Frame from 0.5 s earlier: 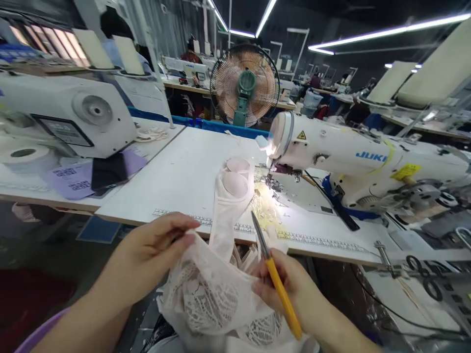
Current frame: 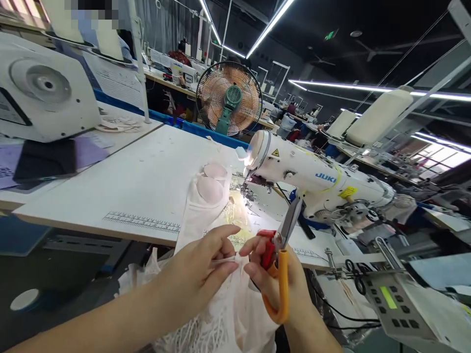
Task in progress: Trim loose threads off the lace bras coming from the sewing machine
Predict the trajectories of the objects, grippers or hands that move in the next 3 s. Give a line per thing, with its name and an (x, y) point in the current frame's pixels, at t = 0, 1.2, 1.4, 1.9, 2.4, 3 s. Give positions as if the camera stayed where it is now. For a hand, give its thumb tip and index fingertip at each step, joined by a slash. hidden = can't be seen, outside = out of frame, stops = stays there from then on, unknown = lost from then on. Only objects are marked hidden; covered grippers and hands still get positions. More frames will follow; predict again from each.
orange and red handled scissors: (280, 257) (263, 253) (252, 276) (247, 281) (257, 265) (218, 306)
pale pink lace bra: (224, 309) (216, 303) (209, 300) (202, 300) (204, 297) (179, 310)
left hand: (226, 259)/(239, 233) (234, 261)/(224, 271) (227, 255)/(215, 264) (224, 252)/(209, 260) (219, 247)/(206, 256) (160, 243)/(154, 240)
right hand: (245, 266)/(257, 258) (244, 272)/(245, 257) (258, 303)/(245, 287) (240, 313)/(251, 291) (236, 281)/(243, 272) (233, 316)/(232, 309)

